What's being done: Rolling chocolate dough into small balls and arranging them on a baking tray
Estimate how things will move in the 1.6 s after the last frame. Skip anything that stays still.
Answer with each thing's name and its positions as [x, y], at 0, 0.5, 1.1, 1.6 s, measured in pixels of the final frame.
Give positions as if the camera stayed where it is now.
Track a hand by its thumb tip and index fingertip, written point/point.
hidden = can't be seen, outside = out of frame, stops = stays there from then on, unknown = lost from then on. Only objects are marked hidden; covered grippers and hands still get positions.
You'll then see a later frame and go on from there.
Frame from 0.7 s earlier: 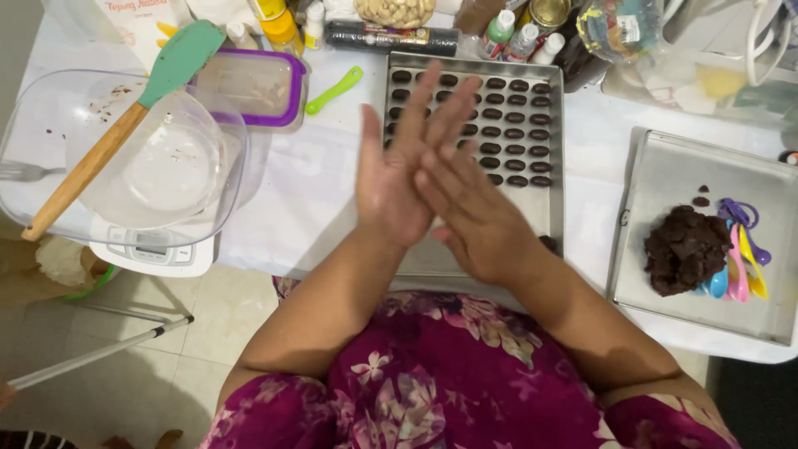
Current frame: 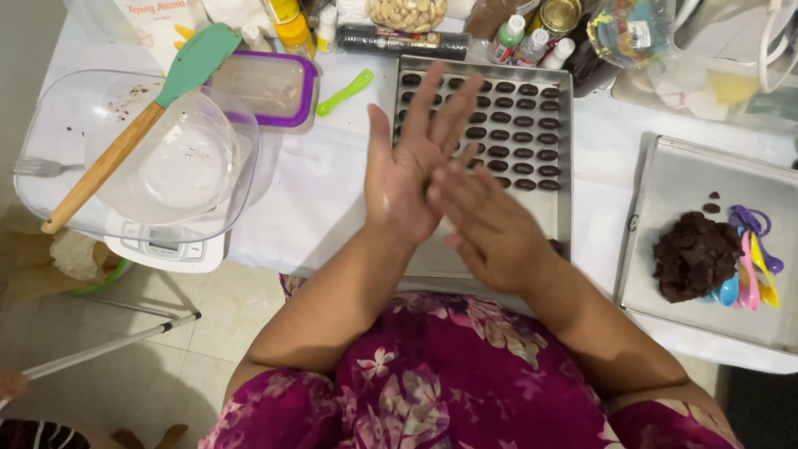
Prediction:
left hand: [364, 109]/[438, 61] [433, 125]/[502, 104] [407, 115]/[482, 91] [390, 110]/[464, 80]
right hand: [449, 237]/[435, 193] [430, 255]/[428, 201] [432, 271]/[418, 221] [465, 228]/[458, 172]

